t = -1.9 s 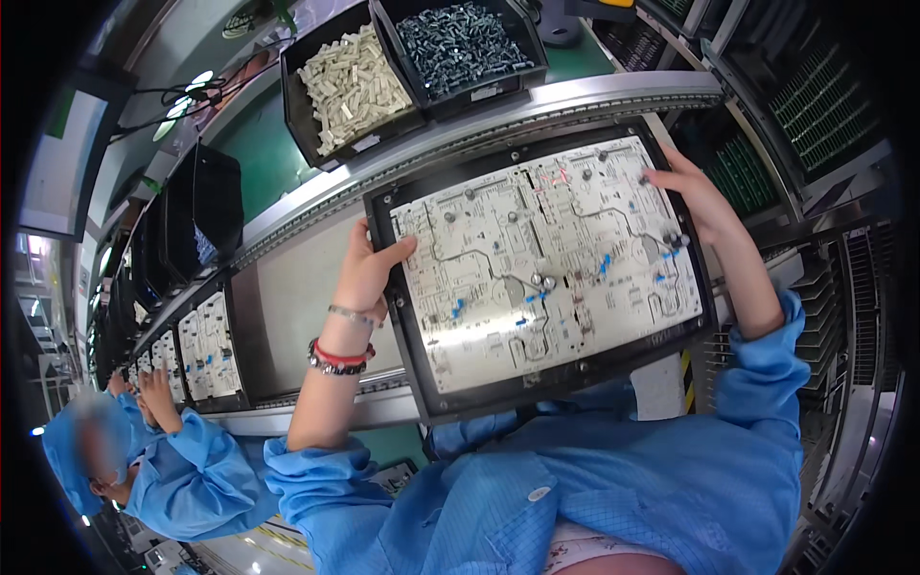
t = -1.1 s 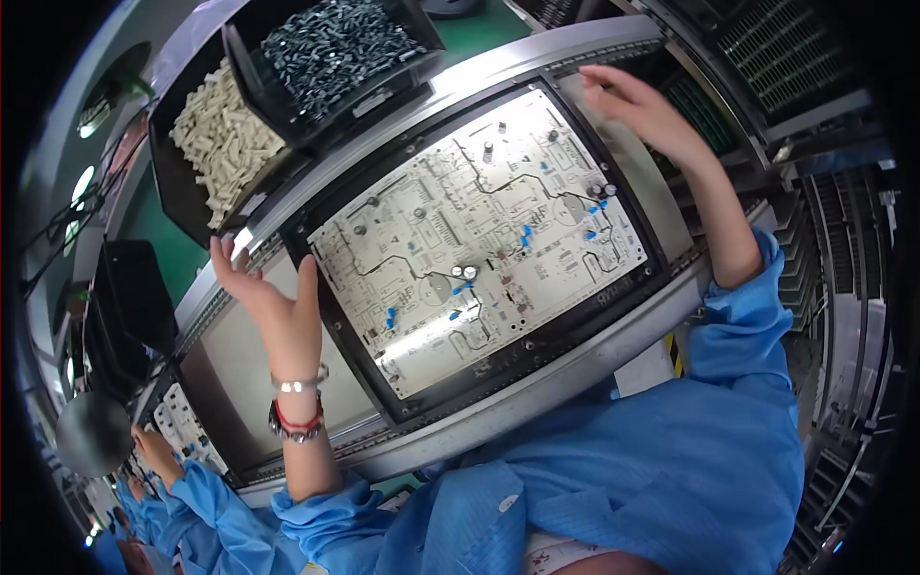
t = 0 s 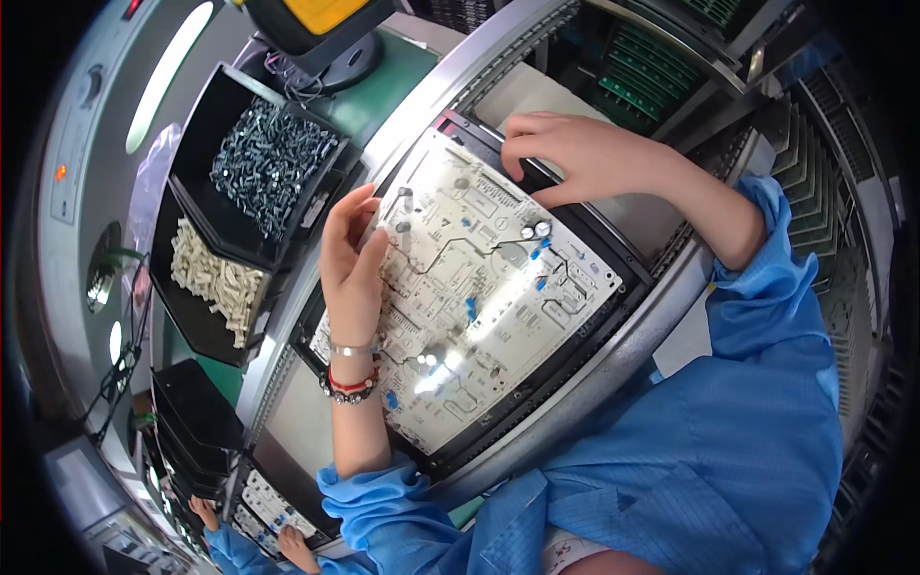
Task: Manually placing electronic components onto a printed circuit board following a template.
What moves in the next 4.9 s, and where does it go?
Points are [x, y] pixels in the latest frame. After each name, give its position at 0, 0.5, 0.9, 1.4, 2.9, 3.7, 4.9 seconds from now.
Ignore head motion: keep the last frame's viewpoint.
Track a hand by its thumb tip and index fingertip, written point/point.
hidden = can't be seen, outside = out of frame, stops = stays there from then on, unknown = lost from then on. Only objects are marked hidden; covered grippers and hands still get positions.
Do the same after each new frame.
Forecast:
white circuit board: [460, 287] [457, 297] [454, 318] stops
left hand: [387, 234]/[371, 188] [436, 278]/[412, 219] [452, 302]/[405, 229] [455, 320]/[402, 238] [393, 464]/[401, 448] [317, 379]/[299, 346] [359, 385]/[317, 350]
right hand: [540, 198]/[528, 173] [514, 193]/[489, 163] [464, 160]/[455, 140] [435, 157]/[443, 149] [596, 323]/[563, 311] [354, 274]/[339, 266] [302, 173]/[302, 165]

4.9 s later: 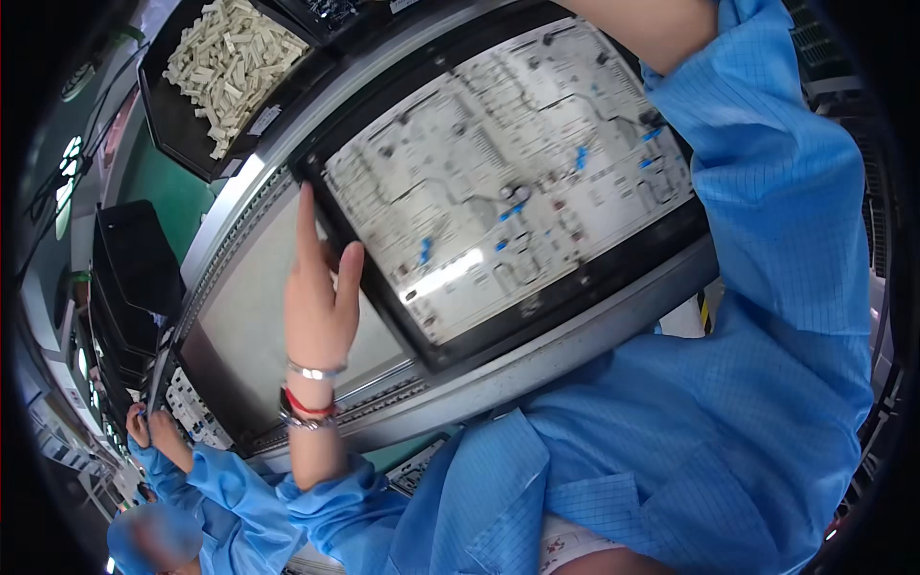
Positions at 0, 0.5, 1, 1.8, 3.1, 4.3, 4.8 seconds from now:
left hand: [348, 246]/[307, 191] [280, 73]/[286, 59] [244, 64]/[244, 50] [313, 178]/[313, 153] [490, 176]/[487, 137] [263, 58]/[271, 45] outside
right hand: outside outside outside [493, 259]/[484, 258] unknown

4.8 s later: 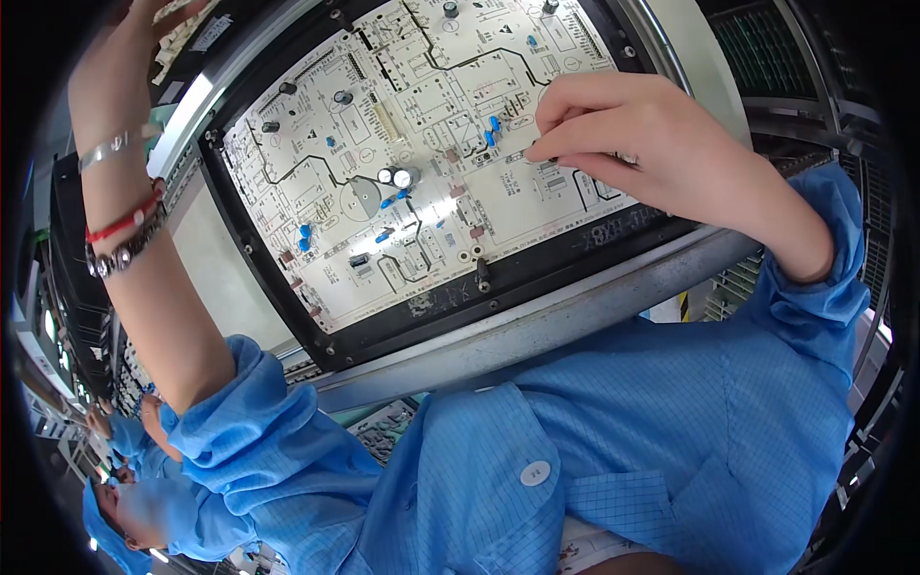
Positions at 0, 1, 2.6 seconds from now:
small dark capacitor: [526, 155] [525, 151] [519, 179]

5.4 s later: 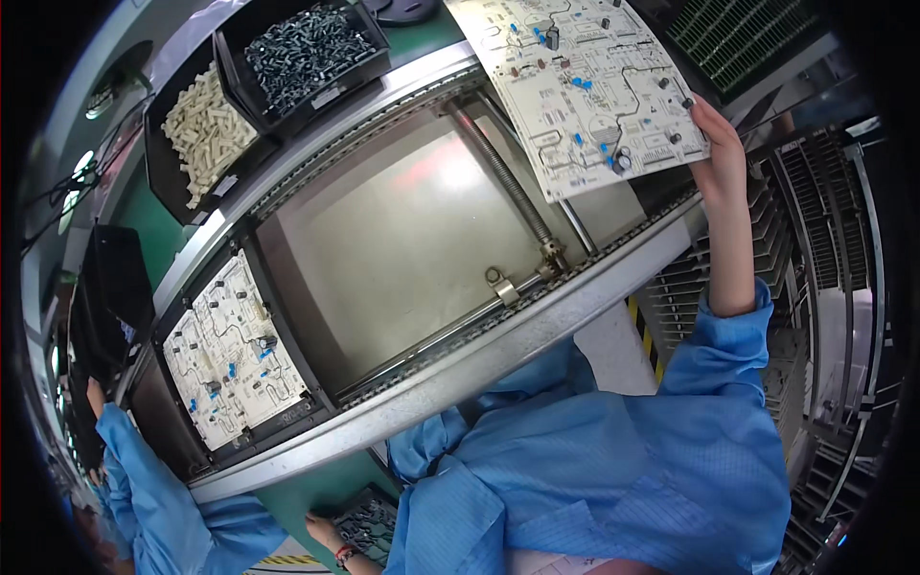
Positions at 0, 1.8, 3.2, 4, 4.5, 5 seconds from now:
white circuit board: [582, 86] hidden [593, 50] hidden hidden [600, 92]
black board carrier frame: [368, 525] [294, 493] [452, 491] stops
black board carrier frame: hidden outside outside outside [337, 550] [332, 546]
left hand: [305, 511]/[299, 515] [242, 555]/[233, 570] outside outside [329, 553]/[300, 553] [271, 559]/[267, 563]

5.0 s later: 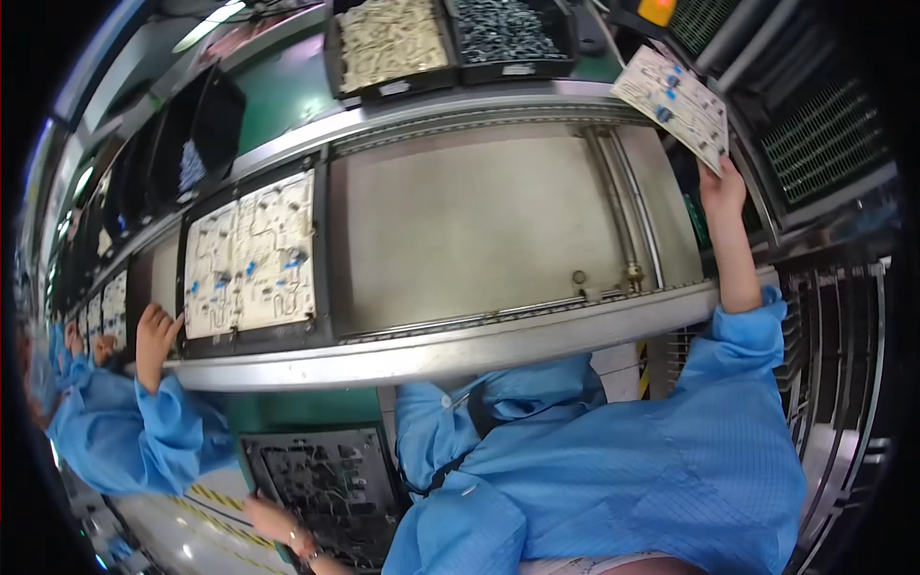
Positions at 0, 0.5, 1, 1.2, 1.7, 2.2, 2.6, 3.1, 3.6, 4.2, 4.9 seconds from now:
white circuit board: [676, 103] [671, 112] [799, 176] [794, 193] [626, 231] [634, 267] [637, 274] [632, 273] [638, 247] [640, 219] [658, 198]
black board carrier frame: [328, 492] [472, 480] [656, 259] [641, 272] [622, 271] [635, 261] [643, 257] [636, 267] [641, 247] [640, 222] [656, 205]
left hand: [259, 492]/[253, 497] outside [686, 207]/[686, 189] [667, 185]/[657, 170] [485, 211]/[511, 217] [514, 211]/[527, 208] [545, 217]/[537, 196] [555, 239]/[527, 202] [561, 195]/[543, 175] [571, 162]/[557, 155] [613, 268]/[629, 216]
right hand: [721, 154]/[715, 141] [724, 153]/[718, 144] [836, 263]/[835, 249] [842, 278]/[840, 259] [760, 216]/[734, 201] [729, 206]/[705, 203] [720, 206]/[699, 203] [741, 181]/[732, 162] [712, 175]/[711, 156] [693, 149]/[689, 155] [708, 253]/[688, 223]

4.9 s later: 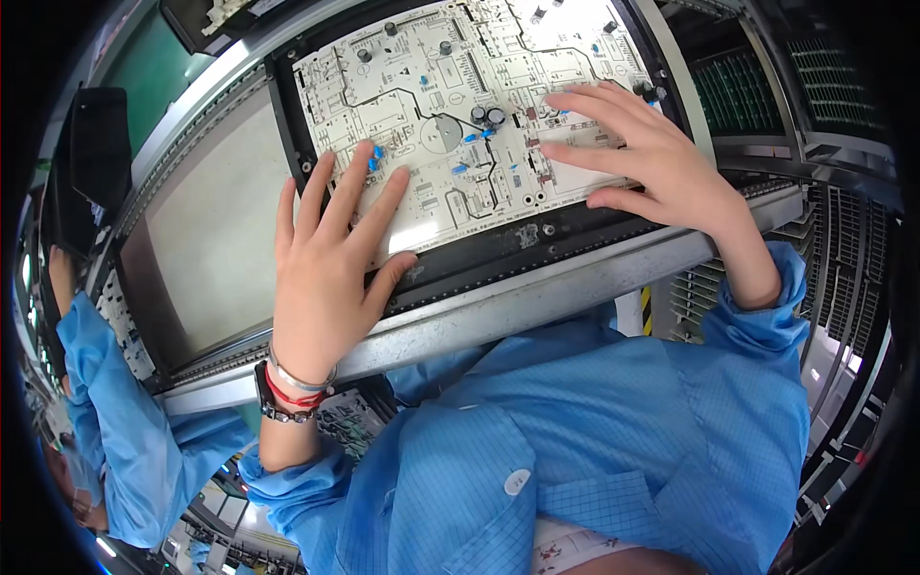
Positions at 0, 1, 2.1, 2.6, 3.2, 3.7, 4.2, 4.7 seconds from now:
left hand: [396, 260]/[405, 179] [397, 263]/[407, 184] [366, 311]/[374, 248] [353, 290]/[373, 242] [319, 201]/[328, 165] [285, 104]/[282, 71] [300, 98]/[289, 77] [312, 119]/[309, 57]
right hand: [596, 203]/[549, 157] [598, 206]/[555, 166] [577, 231]/[549, 211] [562, 208]/[548, 192] [679, 207]/[643, 165] [616, 130]/[606, 107] [438, 15]/[430, 10] outside

